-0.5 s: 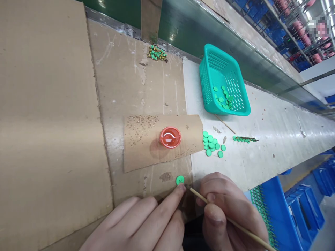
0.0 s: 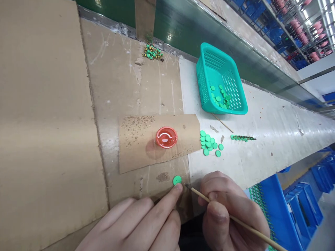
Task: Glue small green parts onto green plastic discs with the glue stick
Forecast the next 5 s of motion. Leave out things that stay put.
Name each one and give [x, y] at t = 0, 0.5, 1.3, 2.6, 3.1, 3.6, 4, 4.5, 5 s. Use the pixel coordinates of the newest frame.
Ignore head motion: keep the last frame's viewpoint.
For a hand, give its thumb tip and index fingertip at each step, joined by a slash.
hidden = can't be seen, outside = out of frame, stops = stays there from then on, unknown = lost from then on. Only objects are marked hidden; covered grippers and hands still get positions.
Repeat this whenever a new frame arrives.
thin wooden glue brush: [236, 220] [252, 217] [198, 197] [246, 187] [242, 184] [229, 186] [208, 173] [207, 179] [192, 215]
green plastic disc: [177, 181] [177, 181] [174, 187] [180, 188] [180, 188] [180, 188] hidden hidden hidden
small green and brown part: hidden hidden [128, 245] [179, 190] [179, 189] [182, 191] hidden hidden hidden
right hand: [214, 203]/[207, 209] [227, 205]/[218, 194] [184, 191]/[184, 206] [238, 192]/[238, 203] [234, 192]/[234, 202] [222, 197]/[217, 200] [209, 192]/[200, 203] [210, 197]/[201, 209] [206, 204]/[195, 219]

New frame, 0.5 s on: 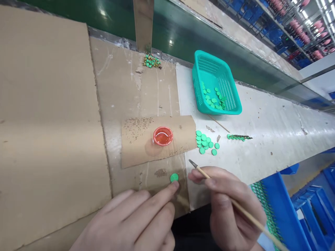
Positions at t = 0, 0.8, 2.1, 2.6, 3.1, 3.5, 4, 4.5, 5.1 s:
thin wooden glue brush: [237, 205] [193, 191] [235, 180] [232, 178] [221, 180] [200, 168] [199, 173] [183, 203] [204, 180]
small green and brown part: hidden [128, 228] [174, 184] [175, 183] [178, 185] hidden hidden hidden hidden
left hand: [161, 214]/[173, 211] [116, 232]/[114, 225] [174, 187]/[166, 187] [173, 187]/[170, 188] [168, 194]/[176, 193] [166, 194]/[175, 192] [164, 192]/[175, 192] [161, 193]/[172, 193] [165, 192]/[178, 189]
right hand: [217, 196]/[207, 185] [179, 185]/[179, 199] [227, 184]/[226, 193] [224, 184]/[223, 193] [213, 189]/[208, 192] [201, 185]/[192, 194] [202, 189]/[193, 200] [197, 195]/[188, 209] [200, 194]/[200, 209]

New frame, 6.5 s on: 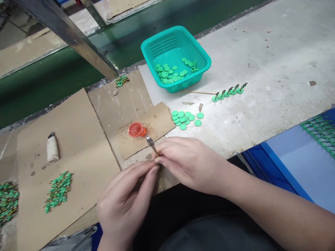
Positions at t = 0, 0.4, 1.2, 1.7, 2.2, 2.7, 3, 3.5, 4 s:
thin wooden glue brush: [153, 146] [140, 145] [160, 152] [147, 166] [186, 132] [185, 138] [185, 139] [186, 139] [297, 133]
green plastic disc: hidden hidden hidden hidden [159, 166] [145, 198] [141, 205] [147, 180] hidden
small green and brown part: hidden hidden hidden hidden [154, 166] [137, 196] [130, 203] [137, 181] hidden
left hand: [152, 170]/[157, 167] [152, 169]/[157, 167] [153, 167]/[158, 165] [152, 169]/[155, 169] [152, 165]/[152, 167] [139, 188]/[134, 194] [132, 196]/[128, 199] [141, 178]/[140, 179] [208, 91]/[199, 94]
right hand: [157, 159]/[154, 169] [156, 156]/[153, 168] [159, 162]/[160, 175] [158, 165]/[157, 177] [176, 146]/[176, 152] [174, 153]/[176, 157] [172, 153]/[177, 158] [174, 154]/[179, 157] [258, 142]/[249, 145]

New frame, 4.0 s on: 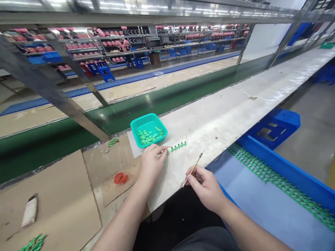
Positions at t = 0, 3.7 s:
thin wooden glue brush: [193, 169] [191, 133]
left hand: [168, 149]/[164, 150] [149, 212]/[149, 205]
right hand: [186, 176]/[186, 179] [230, 155]/[226, 154]

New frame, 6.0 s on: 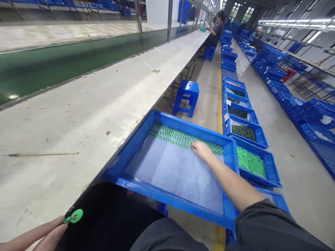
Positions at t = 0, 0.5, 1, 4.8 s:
thin wooden glue brush: [43, 154] [43, 154] [43, 154] outside
right hand: [189, 152]/[189, 147] [188, 150]/[189, 145] [173, 170]/[174, 166] outside

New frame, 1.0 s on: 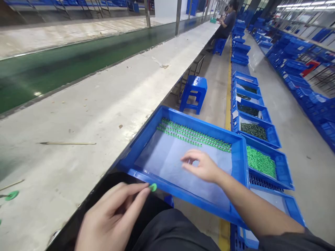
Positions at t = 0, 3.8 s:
thin wooden glue brush: [67, 143] outside
right hand: [180, 164]/[180, 161] outside

